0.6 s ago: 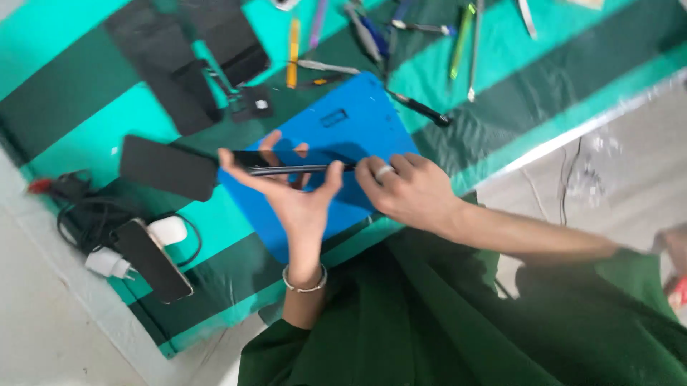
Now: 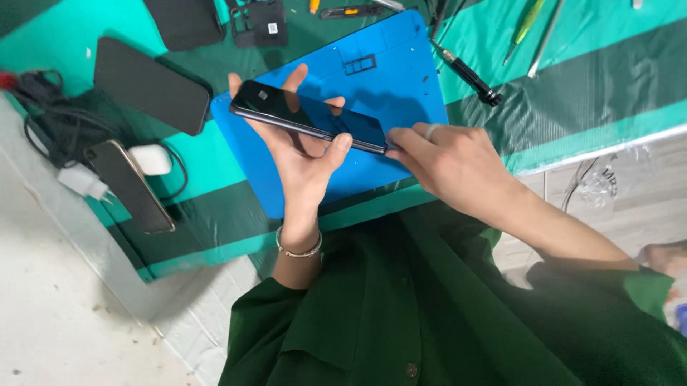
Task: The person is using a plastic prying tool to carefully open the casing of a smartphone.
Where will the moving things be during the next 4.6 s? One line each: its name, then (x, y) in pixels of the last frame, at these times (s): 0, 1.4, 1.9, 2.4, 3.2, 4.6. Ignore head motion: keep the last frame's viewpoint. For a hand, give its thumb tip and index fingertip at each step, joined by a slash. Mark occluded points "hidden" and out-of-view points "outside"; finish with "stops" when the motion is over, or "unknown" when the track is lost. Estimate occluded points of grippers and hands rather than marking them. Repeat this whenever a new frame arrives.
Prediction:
dark blue smartphone: (308, 117) (344, 110) (341, 118) (329, 122) (335, 131) (340, 136)
black-handled prying tool: (391, 148) (431, 155) (421, 157) (418, 154) (424, 158) (428, 141)
left hand: (344, 133)/(240, 85) (394, 134)/(288, 76) (398, 141)/(290, 88) (379, 145)/(272, 92) (390, 150)/(291, 97) (371, 145)/(361, 138)
right hand: (391, 155)/(396, 137) (435, 162)/(446, 156) (437, 151)/(435, 135) (427, 164)/(451, 153) (427, 172)/(443, 161) (399, 152)/(390, 124)

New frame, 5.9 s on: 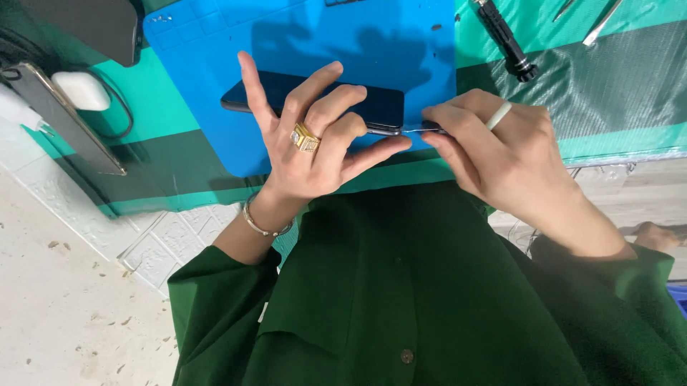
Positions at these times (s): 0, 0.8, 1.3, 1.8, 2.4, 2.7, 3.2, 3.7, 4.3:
black-handled prying tool: (427, 128) (413, 143) (409, 143) (409, 142) (413, 137) (407, 137) (412, 133) (430, 126) (417, 143)
left hand: (417, 138)/(360, 127) (410, 147)/(364, 131) (404, 148)/(361, 133) (393, 146)/(358, 132) (398, 136)/(355, 130) (395, 141)/(352, 131) (403, 137)/(356, 129) (419, 132)/(355, 126) (411, 141)/(353, 134)
right hand: (424, 140)/(432, 113) (419, 153)/(424, 127) (415, 141)/(414, 126) (406, 136)/(412, 115) (415, 139)/(410, 114) (413, 135)/(404, 109) (416, 138)/(415, 114) (430, 139)/(432, 114) (425, 147)/(424, 127)

